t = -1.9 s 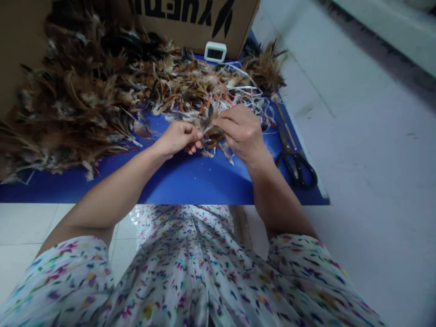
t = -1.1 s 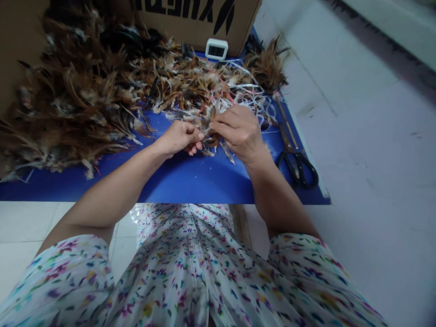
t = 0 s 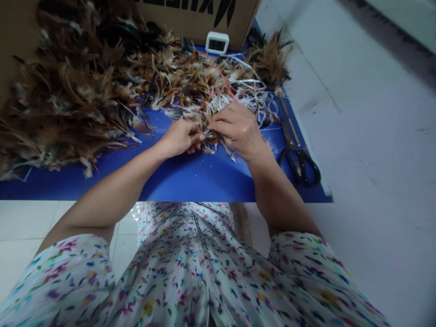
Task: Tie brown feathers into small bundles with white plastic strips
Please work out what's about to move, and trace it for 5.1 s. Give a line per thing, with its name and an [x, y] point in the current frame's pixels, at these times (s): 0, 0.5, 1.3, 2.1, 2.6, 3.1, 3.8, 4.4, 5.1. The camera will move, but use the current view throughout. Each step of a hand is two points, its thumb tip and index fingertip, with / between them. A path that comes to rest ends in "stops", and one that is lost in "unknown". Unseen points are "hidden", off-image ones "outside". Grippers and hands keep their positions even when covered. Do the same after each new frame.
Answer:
bundle of brown feathers: [206, 128] [206, 126] [155, 56] [163, 73] [181, 83] [190, 91] [190, 86] [198, 86] [198, 90]
left hand: [203, 138]/[200, 145] [203, 136]/[201, 142] [168, 73]/[174, 86] [171, 81]/[171, 97] [186, 100]/[183, 109] [197, 105]/[190, 114] [196, 103]/[188, 113] [192, 106]/[189, 114] [188, 109]/[189, 117]
right hand: [213, 125]/[206, 132] [213, 122]/[204, 123] [200, 128]/[195, 129] [200, 112]/[200, 115] [201, 97]/[210, 104] [196, 106]/[204, 101] [198, 96]/[201, 100] [192, 97]/[200, 105] [190, 101]/[201, 110]

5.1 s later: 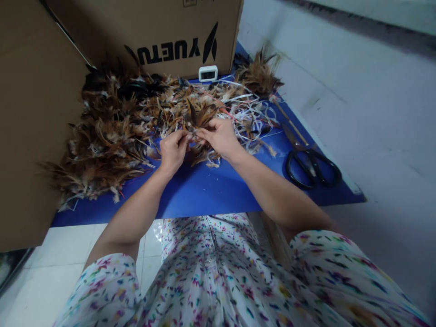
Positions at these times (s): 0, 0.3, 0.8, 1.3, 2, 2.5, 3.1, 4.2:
bundle of brown feathers: [194, 119] [194, 120] [195, 119] [171, 111] [176, 113] [186, 119] [192, 121] [196, 121]
left hand: [189, 135]/[190, 141] [189, 135]/[190, 140] [191, 135]/[191, 140] [175, 121]/[177, 130] [180, 123]/[179, 132] [193, 129]/[188, 138] [197, 132]/[192, 140] [198, 133]/[193, 142]
right hand: [189, 129]/[199, 134] [188, 129]/[197, 136] [187, 131]/[196, 135] [199, 141]/[196, 144] [202, 132]/[202, 126] [199, 136]/[202, 129] [192, 137]/[197, 135] [189, 127]/[203, 132]

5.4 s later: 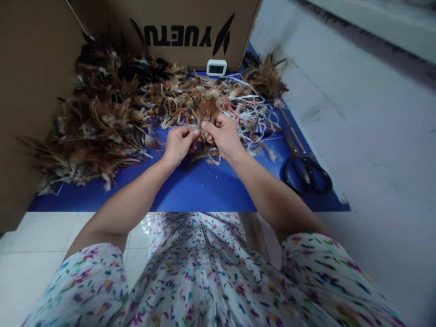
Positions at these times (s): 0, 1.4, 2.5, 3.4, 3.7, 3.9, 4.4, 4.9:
right hand: [198, 120]/[206, 123] [201, 110]/[209, 118] [196, 115]/[205, 123] [194, 127]/[201, 128] [194, 125]/[200, 131] [195, 124]/[200, 129] [197, 123]/[204, 132] [198, 126]/[202, 133]

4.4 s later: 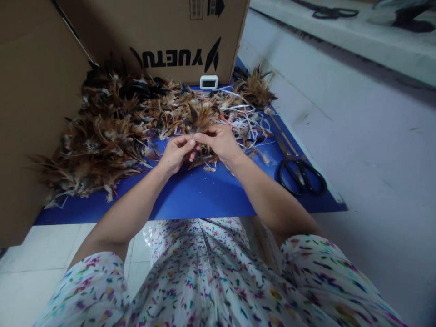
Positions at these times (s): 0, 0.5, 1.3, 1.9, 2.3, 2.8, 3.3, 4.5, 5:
bundle of brown feathers: [197, 122] [197, 124] [181, 116] [174, 113] [173, 114] [175, 115] [177, 116] [189, 124] [189, 124]
left hand: [199, 140]/[196, 145] [198, 143]/[195, 148] [185, 124]/[181, 133] [178, 122]/[176, 130] [180, 123]/[176, 132] [181, 124]/[176, 132] [183, 126]/[178, 134] [190, 136]/[187, 140] [191, 135]/[188, 140]
right hand: [191, 135]/[199, 142] [192, 137]/[197, 143] [196, 153]/[193, 153] [187, 154]/[187, 150] [194, 144]/[195, 148] [190, 148]/[188, 149] [187, 150]/[188, 149] [200, 130]/[207, 138] [189, 145]/[193, 141]

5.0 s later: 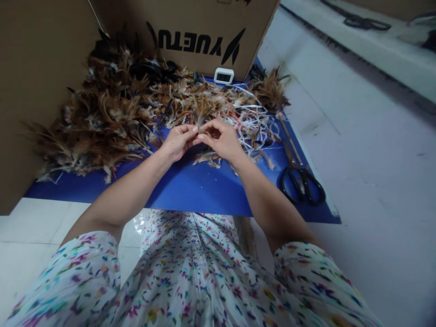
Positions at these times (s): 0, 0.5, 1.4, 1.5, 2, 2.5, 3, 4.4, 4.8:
bundle of brown feathers: [201, 114] [205, 118] [206, 121] [205, 119] [183, 101] [186, 103] [196, 108] [202, 115] [205, 116]
left hand: [200, 127]/[197, 131] [202, 131]/[200, 135] [205, 133]/[202, 137] [203, 130]/[200, 135] [187, 115]/[185, 122] [188, 118]/[187, 123] [195, 124]/[192, 128] [201, 129]/[198, 133] [206, 132]/[201, 137]
right hand: [198, 137]/[201, 133] [206, 121]/[208, 124] [205, 125]/[205, 130] [205, 125]/[206, 127] [199, 142]/[198, 136] [205, 133]/[203, 137] [206, 139]/[206, 143] [203, 126]/[203, 130] [204, 122]/[209, 127]

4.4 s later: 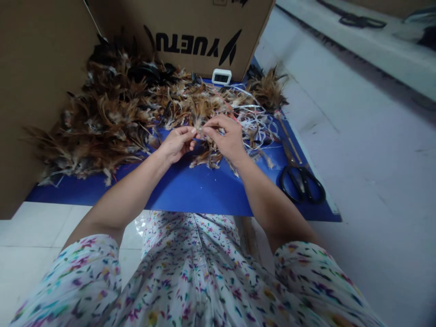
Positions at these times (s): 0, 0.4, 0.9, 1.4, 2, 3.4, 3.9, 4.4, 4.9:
bundle of brown feathers: [200, 116] [204, 117] [204, 117] [196, 107] [181, 100] [189, 105] [187, 114] [185, 122] [185, 104]
single brown feather: hidden hidden hidden hidden [196, 147] [208, 115] [157, 123] hidden hidden
left hand: [200, 130]/[197, 134] [205, 133]/[200, 138] [206, 134]/[200, 139] [197, 123]/[192, 129] [184, 116]/[182, 120] [189, 122]/[187, 126] [192, 130]/[188, 133] [195, 129]/[193, 131] [187, 119]/[184, 125]
right hand: [201, 127]/[202, 131] [202, 124]/[207, 128] [200, 126]/[206, 129] [198, 139]/[201, 137] [201, 147]/[201, 148] [209, 121]/[217, 123] [155, 117]/[159, 117] [93, 68]/[99, 67] [189, 142]/[189, 140]

